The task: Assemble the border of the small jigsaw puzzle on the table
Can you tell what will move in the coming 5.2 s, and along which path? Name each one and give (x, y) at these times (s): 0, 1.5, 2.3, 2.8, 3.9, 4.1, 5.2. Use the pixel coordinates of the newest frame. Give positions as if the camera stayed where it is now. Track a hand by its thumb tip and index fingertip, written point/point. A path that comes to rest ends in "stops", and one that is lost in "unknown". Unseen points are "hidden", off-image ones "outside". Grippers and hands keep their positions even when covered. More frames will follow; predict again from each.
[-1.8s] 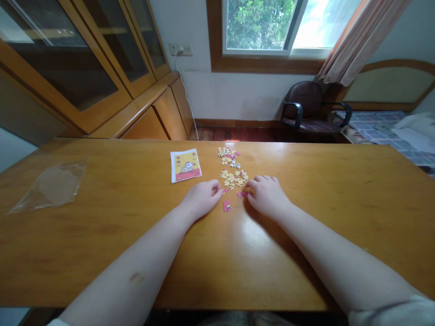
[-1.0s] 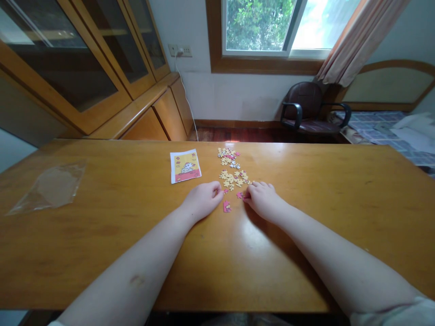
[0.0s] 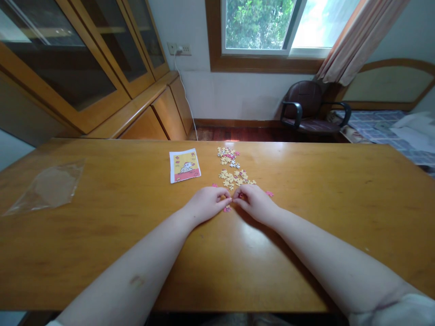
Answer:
left hand: (229, 200)/(228, 203) (230, 208)/(223, 197) (232, 207)/(227, 203) (232, 207)/(227, 204) (231, 207)/(228, 204) (232, 207)/(228, 203) (230, 211)/(228, 199)
right hand: (236, 200)/(236, 201) (233, 199)/(235, 202) (236, 201)/(236, 204) (235, 200)/(236, 204) (238, 203)/(233, 205) (238, 202)/(234, 205) (272, 167)/(264, 169)

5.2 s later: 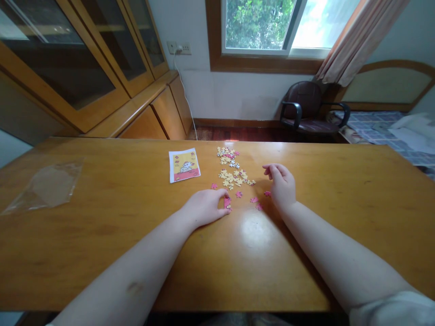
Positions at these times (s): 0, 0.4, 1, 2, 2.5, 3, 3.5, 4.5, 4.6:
pink puzzle piece: (254, 200) (254, 200) (254, 200) (240, 207) stops
left hand: (230, 211)/(228, 199) (227, 210)/(225, 199) (227, 208)/(225, 197) (227, 202)/(227, 196) (266, 258)/(261, 248) (261, 253)/(255, 221) stops
right hand: (271, 167)/(263, 169) (278, 162)/(271, 166) (251, 180)/(254, 185) (239, 201)/(241, 201) (241, 196)/(236, 195) (242, 194)/(240, 193) (240, 200)/(237, 201) stops

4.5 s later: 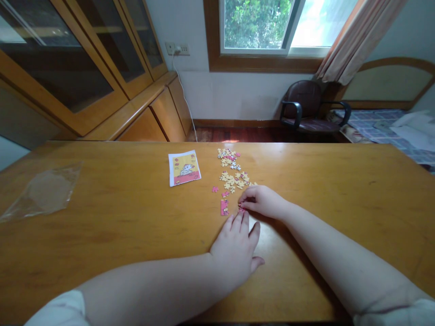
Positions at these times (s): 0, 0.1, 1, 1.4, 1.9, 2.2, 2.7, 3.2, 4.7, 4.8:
pink and yellow puzzle piece: (225, 195) (225, 195) (225, 195) (225, 195) (230, 194) (233, 194) (238, 194) (243, 195) (239, 198) (240, 200)
left hand: (266, 260)/(258, 223) (266, 259)/(258, 222) (265, 255)/(256, 221) (246, 225)/(238, 216) (236, 206)/(232, 199) (241, 210)/(236, 202) (249, 220)/(245, 216) (256, 239)/(252, 221) (259, 248)/(255, 223) (259, 248)/(255, 223)
right hand: (242, 205)/(240, 206) (242, 205)/(241, 206) (243, 206)/(243, 207) (241, 201)/(242, 204) (243, 194)/(244, 198) (243, 194)/(244, 199) (247, 197)/(237, 201) (249, 195)/(241, 195) (243, 199)/(241, 198) (242, 200)/(240, 200)

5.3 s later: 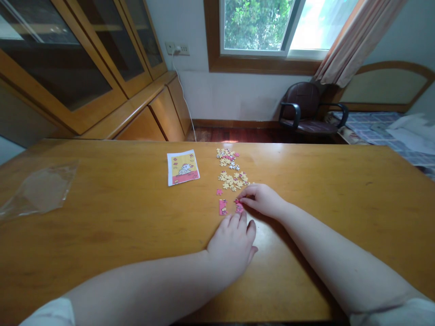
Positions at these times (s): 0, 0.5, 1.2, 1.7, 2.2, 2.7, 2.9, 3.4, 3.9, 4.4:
pink and yellow puzzle piece: (238, 201) (238, 201) (239, 202) (246, 198) stops
pink puzzle piece: (239, 206) (239, 206) (240, 206) (246, 203) stops
pink puzzle piece: (240, 211) (240, 211) (241, 211) (247, 207) stops
pink puzzle piece: hidden hidden hidden (261, 212) (261, 212) hidden hidden hidden hidden (245, 220)
left hand: (257, 246)/(252, 221) (257, 247)/(252, 222) (257, 247)/(253, 222) (259, 247)/(256, 221) (263, 253)/(267, 222) (254, 238)/(263, 230) (250, 236)/(253, 235) (243, 227)/(243, 224) (244, 221)/(241, 218) (243, 221)/(239, 218)
right hand: (241, 200)/(238, 202) (240, 200)/(238, 202) (241, 200)/(239, 202) (261, 169)/(258, 178) (274, 161)/(267, 172) (275, 161)/(264, 172) (274, 161)/(264, 173) (246, 185)/(247, 192) (246, 198)/(239, 199) (245, 194)/(241, 195)

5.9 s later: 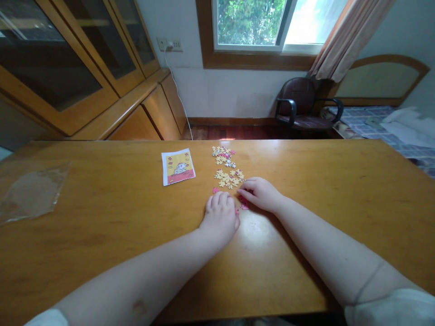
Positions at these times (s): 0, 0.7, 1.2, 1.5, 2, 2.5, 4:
left hand: (233, 213)/(233, 209) (237, 211)/(236, 208) (237, 210)/(237, 206) (242, 214)/(241, 213) (254, 242)/(251, 218) (254, 240)/(248, 219) (258, 242)/(257, 225)
right hand: (238, 192)/(244, 198) (237, 193)/(242, 199) (237, 193)/(243, 200) (238, 193)/(242, 199) (239, 188)/(247, 196) (241, 187)/(249, 197) (265, 200)/(260, 195)

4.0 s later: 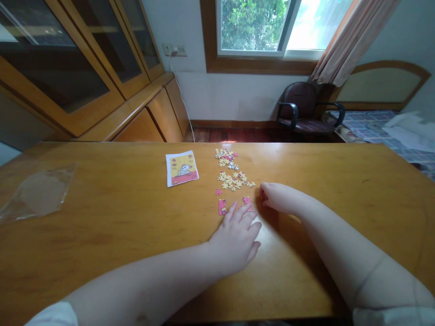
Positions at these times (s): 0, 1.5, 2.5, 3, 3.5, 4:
left hand: (260, 244)/(260, 227) (251, 225)/(257, 218) (252, 226)/(258, 220) (258, 237)/(260, 238) (263, 257)/(262, 256) (263, 257)/(264, 256)
right hand: (267, 202)/(262, 198) (268, 207)/(267, 201) (264, 208)/(259, 205) (262, 208)/(262, 205) (263, 207)/(263, 207) (258, 199)/(253, 196)

